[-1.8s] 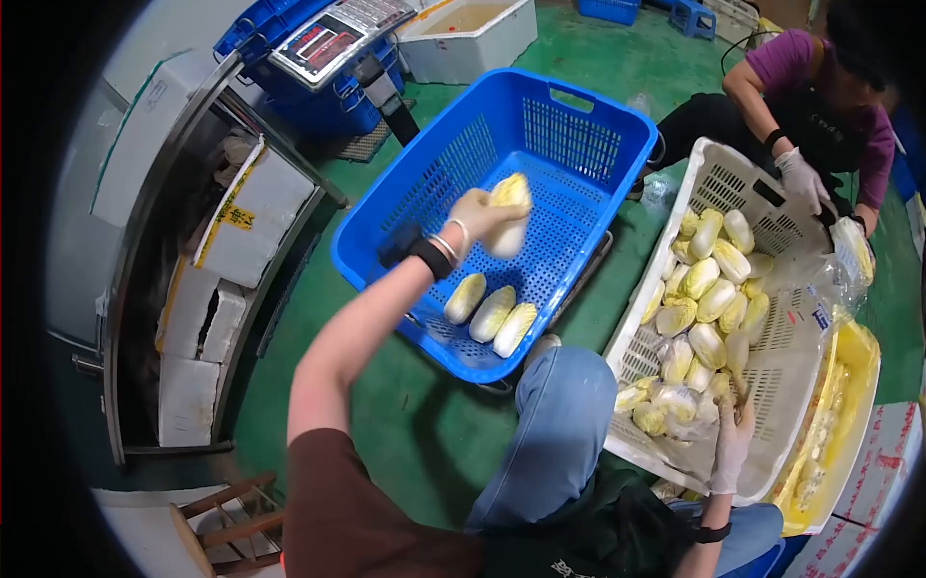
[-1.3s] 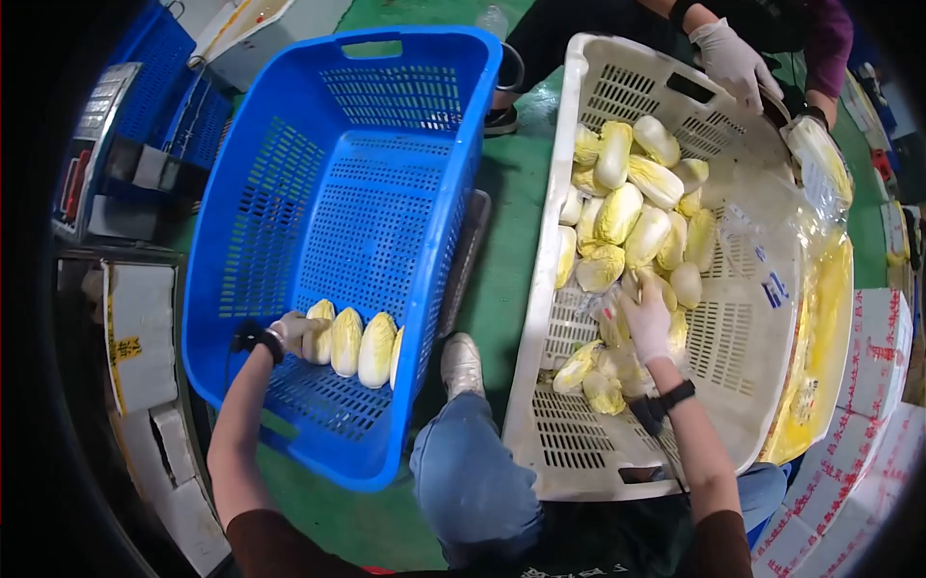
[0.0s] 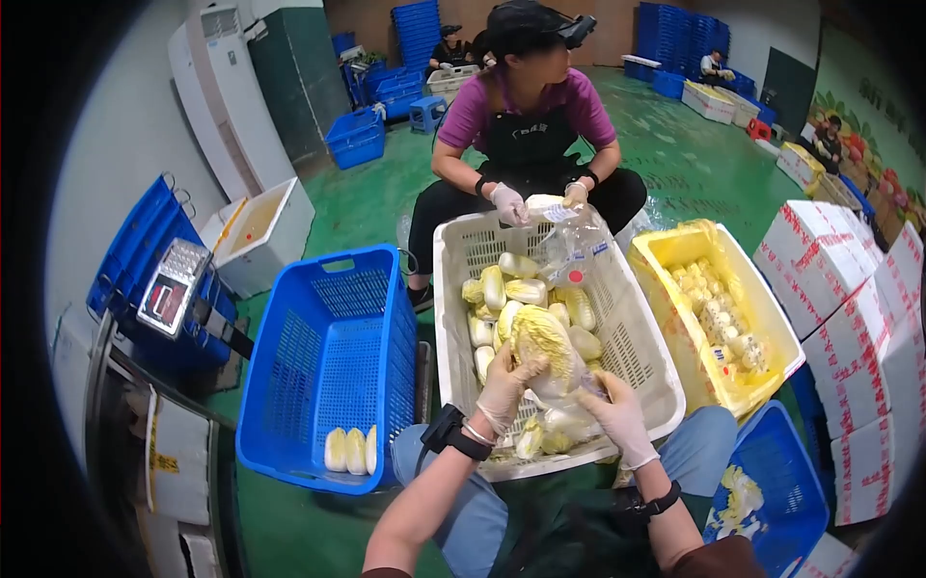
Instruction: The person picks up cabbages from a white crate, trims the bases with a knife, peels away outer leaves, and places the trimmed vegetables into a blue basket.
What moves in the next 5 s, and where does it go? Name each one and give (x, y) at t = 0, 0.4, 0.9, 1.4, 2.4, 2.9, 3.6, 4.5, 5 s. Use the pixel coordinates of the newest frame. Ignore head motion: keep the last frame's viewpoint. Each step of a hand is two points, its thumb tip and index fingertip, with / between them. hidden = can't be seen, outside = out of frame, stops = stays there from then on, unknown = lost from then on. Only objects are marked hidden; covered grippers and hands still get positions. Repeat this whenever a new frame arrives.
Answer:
baby napa cabbage: (544, 351) (524, 346) (542, 366) (557, 378) (572, 390) (556, 376) (572, 351) (572, 373) (559, 358)
clear plastic wrapper: (570, 405) (580, 389) (792, 455) (744, 530) (744, 530) hidden hidden hidden hidden
loose cabbage leaf: hidden hidden hidden hidden hidden hidden hidden (616, 367) (592, 363)
left hand: (545, 359)/(538, 335) (482, 335)/(530, 332) (519, 355)/(545, 355) (536, 396)/(543, 381) (559, 411)/(562, 377) (536, 381)/(553, 361) (549, 362)/(546, 325) (570, 412)/(580, 374) (569, 398)/(573, 368)
right hand: (581, 395)/(592, 370) (609, 400)/(615, 395) (809, 457)/(837, 452) (575, 413)/(591, 385) (582, 416)/(594, 393) (609, 398)/(608, 394) (568, 399)/(580, 374) (627, 367)/(633, 362) (580, 392)/(585, 381)

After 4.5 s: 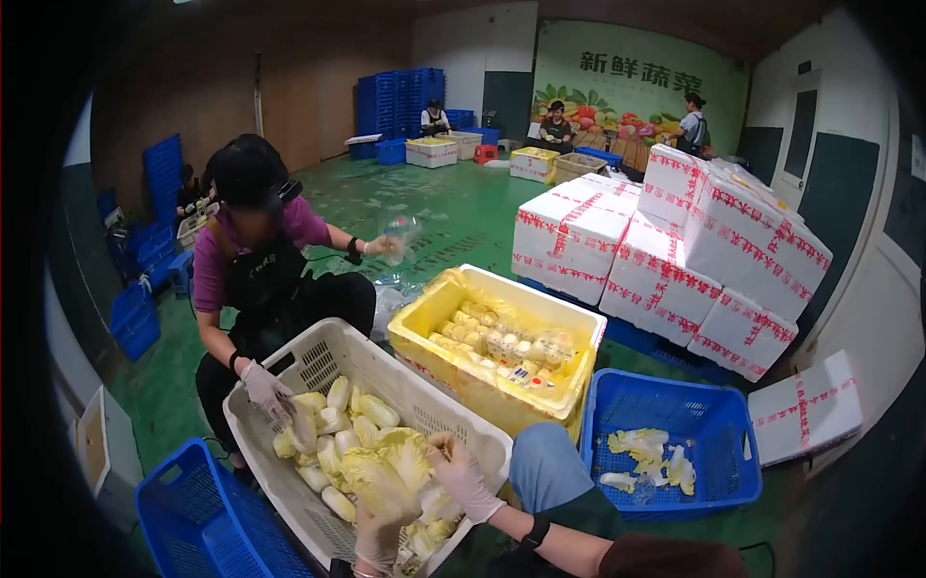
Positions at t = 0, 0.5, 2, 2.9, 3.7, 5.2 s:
baby napa cabbage: (379, 484) (358, 479) (351, 485) (367, 490) (371, 495) (347, 475)
left hand: (398, 516)/(389, 480) (387, 506)/(378, 479) (328, 490)/(351, 466) (348, 494)/(364, 467) (387, 505)/(357, 475) (316, 492)/(336, 465)
right hand: (421, 451)/(425, 443) (402, 492)/(403, 479) (392, 490)/(388, 478) (390, 473)/(388, 459) (418, 454)/(420, 442) (371, 504)/(372, 462)

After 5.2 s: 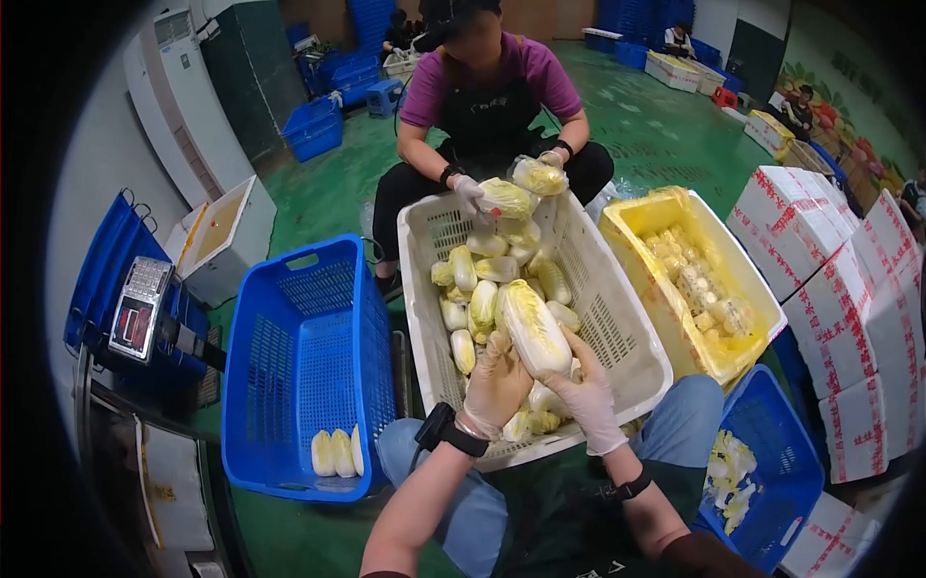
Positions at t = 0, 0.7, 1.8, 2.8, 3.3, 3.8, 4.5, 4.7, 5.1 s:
baby napa cabbage: (532, 331) (314, 350) (305, 451) stops
baby napa cabbage: hidden hidden hidden (548, 346) (517, 339) (564, 365) (573, 373) (577, 370) (562, 360)
small knife: hidden (572, 368) (464, 355) (625, 320) hidden hidden hidden hidden hidden
loose cabbage leaf: hidden hidden hidden (594, 317) (732, 366) hidden hidden hidden hidden
left hand: (493, 334)/(524, 316) (319, 360)/(306, 336) (311, 391)/(304, 372) (559, 373)/(538, 327) (491, 349)/(528, 333) (571, 394)/(561, 351) (565, 389)/(569, 358) (562, 380)/(566, 355) (572, 389)/(549, 348)
right hand: (539, 371)/(562, 330) (543, 370)/(530, 373) (473, 367)/(460, 332) (589, 324)/(582, 316) (726, 358)/(726, 356) (627, 369)/(633, 345) (605, 351)/(607, 350) (615, 352)/(615, 352) (583, 353)/(596, 341)

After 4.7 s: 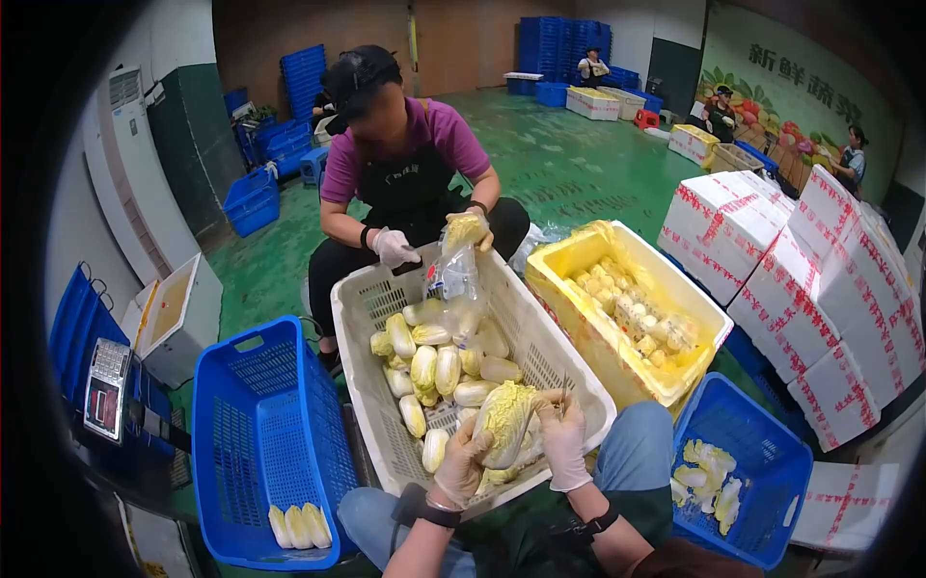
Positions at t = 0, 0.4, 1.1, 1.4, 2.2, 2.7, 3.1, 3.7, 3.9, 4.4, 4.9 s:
baby napa cabbage: (505, 423) (488, 417) (487, 420) (465, 408) (471, 411) (455, 412) (450, 404) (446, 412) (443, 411) (453, 415) (451, 419)
small knife: hidden hidden (569, 386) hidden hidden hidden hidden hidden (537, 406) (477, 425) hidden
loose cabbage leaf: hidden hidden hidden hidden hidden (527, 396) (695, 407) hidden hidden hidden hidden
left hand: (490, 435)/(494, 410) (502, 442)/(476, 406) (493, 443)/(470, 407) (469, 427)/(456, 399) (479, 434)/(458, 402) (449, 431)/(447, 401) (427, 416)/(452, 391) (427, 412)/(447, 396) (423, 418)/(444, 400) (442, 421)/(458, 402) (446, 430)/(461, 404)
right hand: (538, 401)/(539, 401) (506, 407)/(518, 393) (544, 392)/(540, 393) (492, 423)/(500, 398) (497, 424)/(503, 409) (529, 412)/(533, 403) (663, 401)/(651, 385) (506, 441)/(505, 419) (536, 427)/(529, 411) (490, 436)/(499, 397) (526, 410)/(528, 389)

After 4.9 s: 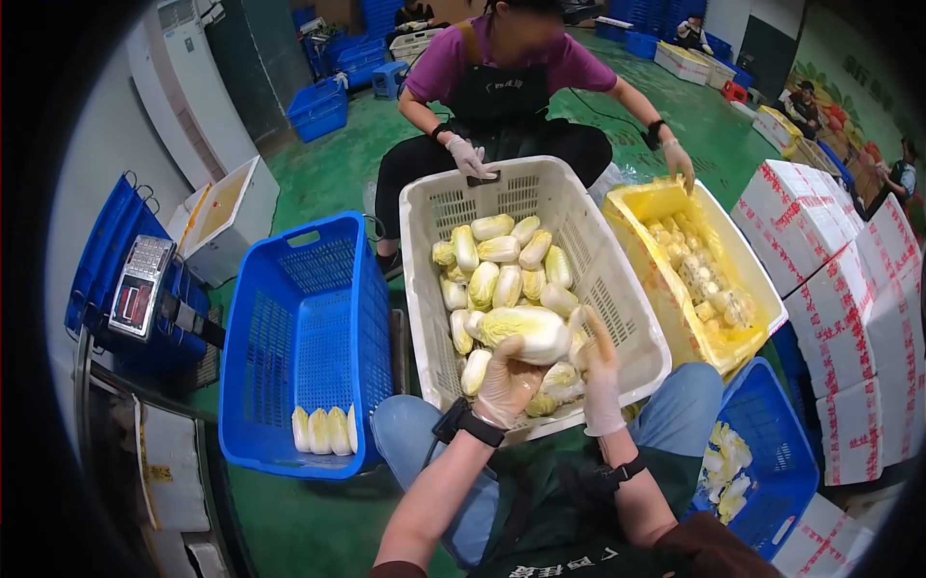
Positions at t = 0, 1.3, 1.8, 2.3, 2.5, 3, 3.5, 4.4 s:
baby napa cabbage: (521, 334) (569, 312) (564, 348) (565, 350) (546, 335) (522, 338) (306, 348) (369, 423)
small knife: hidden (624, 340) (596, 309) (657, 320) (652, 320) (638, 320) hidden hidden
left hand: (516, 344)/(532, 320) (531, 349)/(540, 312) (562, 363)/(559, 336) (559, 360)/(550, 341) (552, 352)/(537, 336) (503, 336)/(530, 323) (317, 334)/(361, 296) (376, 427)/(367, 431)
right hand: (594, 340)/(598, 319) (593, 352)/(591, 332) (580, 322)/(581, 311) (615, 322)/(611, 313) (577, 333)/(590, 308) (613, 332)/(609, 323) (790, 378)/(815, 380) (501, 333)/(507, 323)

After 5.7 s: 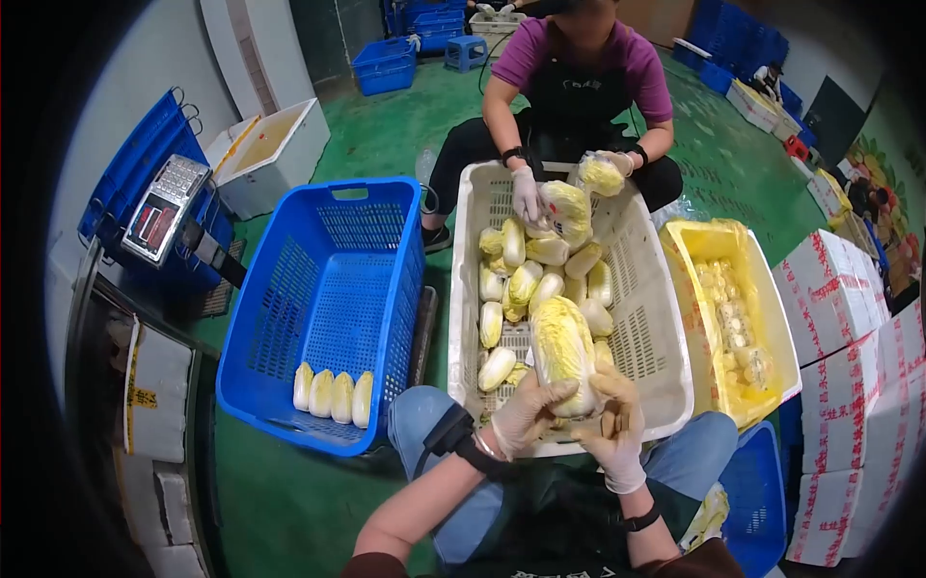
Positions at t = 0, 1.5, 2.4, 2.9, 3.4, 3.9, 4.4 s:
baby napa cabbage: (563, 355) (585, 366) (584, 385) (566, 362) (569, 398) (328, 346) (359, 399)
small knife: hidden hidden (632, 389) (710, 397) hidden hidden hidden
loose cabbage leaf: hidden hidden hidden (646, 386) (799, 447) hidden hidden
left hand: (575, 389)/(578, 355) (547, 367)/(582, 352) (591, 422)/(566, 368) (558, 386)/(559, 349) (536, 428)/(579, 358) (338, 365)/(327, 341) (360, 413)/(351, 398)
right hand: (576, 419)/(610, 375) (668, 397)/(677, 370) (610, 387)/(630, 369) (682, 390)/(677, 377) (792, 410)/(796, 394) (745, 371)/(739, 343) (507, 364)/(496, 353)

